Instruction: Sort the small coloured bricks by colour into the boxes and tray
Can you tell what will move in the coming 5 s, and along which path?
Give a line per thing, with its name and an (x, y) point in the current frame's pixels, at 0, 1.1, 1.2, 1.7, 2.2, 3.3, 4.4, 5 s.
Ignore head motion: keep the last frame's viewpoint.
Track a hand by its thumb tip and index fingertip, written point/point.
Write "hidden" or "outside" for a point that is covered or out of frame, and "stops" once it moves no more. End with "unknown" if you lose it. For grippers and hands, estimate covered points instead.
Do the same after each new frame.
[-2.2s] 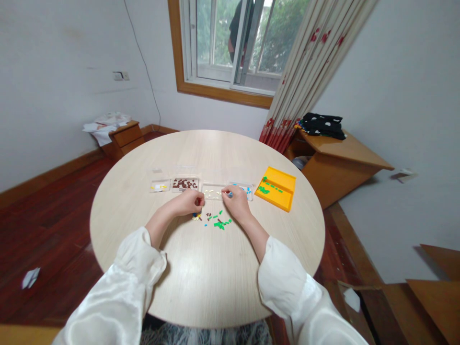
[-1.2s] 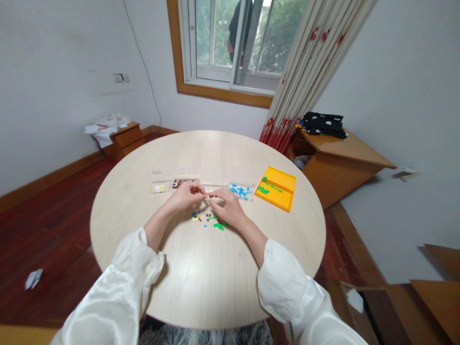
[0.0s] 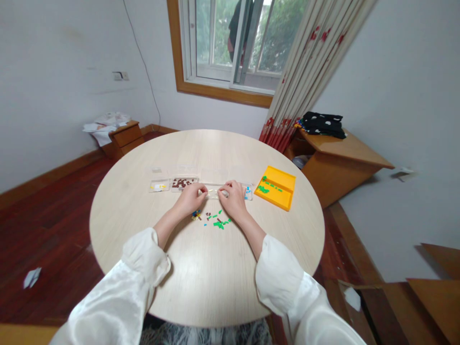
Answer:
left hand: (206, 194)/(208, 196) (204, 194)/(206, 196) (204, 194)/(206, 196) (207, 189)/(207, 192) (210, 190)/(208, 194) (201, 181)/(200, 192) (196, 179)/(190, 188) (198, 183)/(190, 193)
right hand: (220, 190)/(218, 192) (226, 192)/(219, 197) (226, 192)/(219, 196) (220, 193)/(213, 192) (212, 193)/(209, 191) (226, 186)/(223, 186) (201, 212)/(198, 212) (214, 195)/(210, 197)

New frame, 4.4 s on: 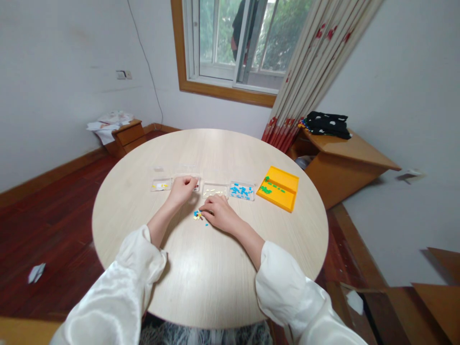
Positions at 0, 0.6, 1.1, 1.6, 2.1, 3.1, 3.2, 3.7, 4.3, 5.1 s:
small blue brick: (195, 213) (195, 213) (195, 213) (194, 212) (195, 211) (205, 192) (206, 193) (209, 194) (238, 184) (237, 183)
left hand: (197, 179)/(191, 189) (199, 183)/(190, 193) (195, 214)/(197, 211) (194, 215)/(194, 215) (194, 212)/(193, 214) (207, 193)/(202, 195) (210, 193)/(203, 196) (214, 196)/(206, 200) (205, 184)/(199, 194) (199, 206)/(197, 207)
right hand: (201, 213)/(198, 213) (214, 196)/(211, 197) (242, 187)/(237, 186) (243, 187)/(237, 185) (242, 186)/(236, 184) (218, 193)/(214, 189) (214, 196)/(211, 191) (211, 197)/(209, 197) (241, 184)/(239, 185) (238, 184)/(236, 184)

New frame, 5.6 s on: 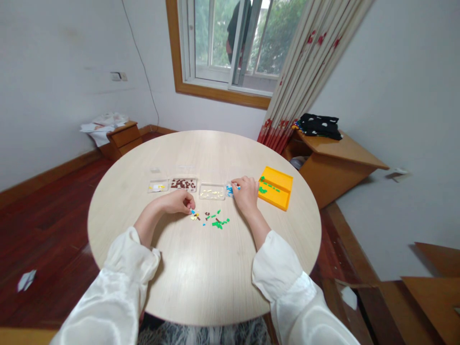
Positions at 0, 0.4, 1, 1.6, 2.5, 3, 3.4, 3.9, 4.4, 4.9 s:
small blue brick: (193, 212) (193, 212) (195, 209) (201, 202) (236, 186) (236, 186) hidden hidden hidden hidden
left hand: (189, 213)/(191, 212) (189, 213)/(193, 214) (193, 212)/(193, 212) (199, 205)/(200, 205) (200, 200)/(201, 201) (202, 202)/(203, 203) (205, 199)/(204, 198) (206, 200)/(202, 195) (207, 199)/(203, 195) (203, 194)/(200, 196)
right hand: (234, 183)/(231, 184) (233, 183)/(231, 184) (224, 186)/(220, 187) (202, 205)/(196, 201) (239, 185)/(236, 186) (238, 187)/(235, 187) (222, 189)/(219, 190) (205, 198)/(202, 197) (223, 187)/(220, 188) (247, 185)/(244, 186)

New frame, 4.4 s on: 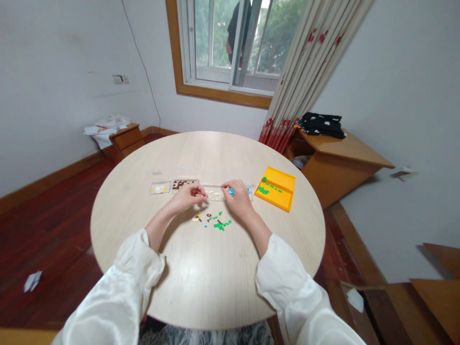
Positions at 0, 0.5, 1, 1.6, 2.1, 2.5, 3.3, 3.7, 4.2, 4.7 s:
small green brick: (220, 213) (220, 213) (220, 213) (220, 212) (271, 178) (271, 188) (273, 186) hidden hidden hidden
small green brick: (216, 218) (216, 218) (216, 218) (216, 218) (216, 218) (216, 218) (216, 218) (216, 218) (214, 216) (214, 202)
left hand: (208, 200)/(204, 197) (204, 196)/(202, 198) (202, 189)/(192, 195) (205, 196)/(196, 201) (204, 220)/(204, 216) (205, 221)/(203, 218) (205, 212)/(201, 212) (205, 204)/(195, 211) (204, 201)/(194, 209) (206, 198)/(200, 206)
right hand: (225, 189)/(222, 190) (249, 186)/(245, 187) (225, 203)/(221, 204) (222, 212)/(219, 214) (271, 178)/(267, 177) (273, 190)/(270, 189) (277, 189)/(272, 188) (227, 205)/(223, 208) (218, 217)/(214, 220) (216, 204)/(213, 206)

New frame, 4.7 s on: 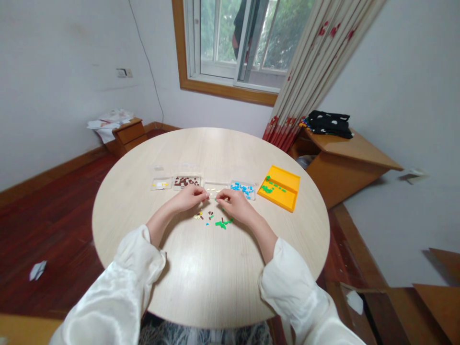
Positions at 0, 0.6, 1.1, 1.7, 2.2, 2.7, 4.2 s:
small green brick: (216, 199) (213, 198) (214, 196) (212, 197) (266, 172) (273, 183) hidden
right hand: (218, 201)/(215, 203) (217, 199)/(214, 200) (218, 197)/(215, 196) (216, 199)/(213, 201) (267, 175)/(264, 175) (275, 182)/(272, 182) (225, 210)/(224, 213)

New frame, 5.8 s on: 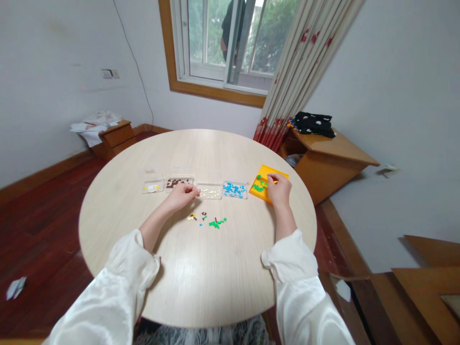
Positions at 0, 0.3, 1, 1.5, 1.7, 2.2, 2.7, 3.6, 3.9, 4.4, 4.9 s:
small green brick: (268, 176) (272, 181) (268, 189) (262, 184) (262, 184) (261, 184) (261, 185) hidden hidden hidden hidden
right hand: (270, 177)/(265, 176) (273, 183)/(270, 181) (271, 191)/(266, 190) (263, 184)/(259, 183) stops

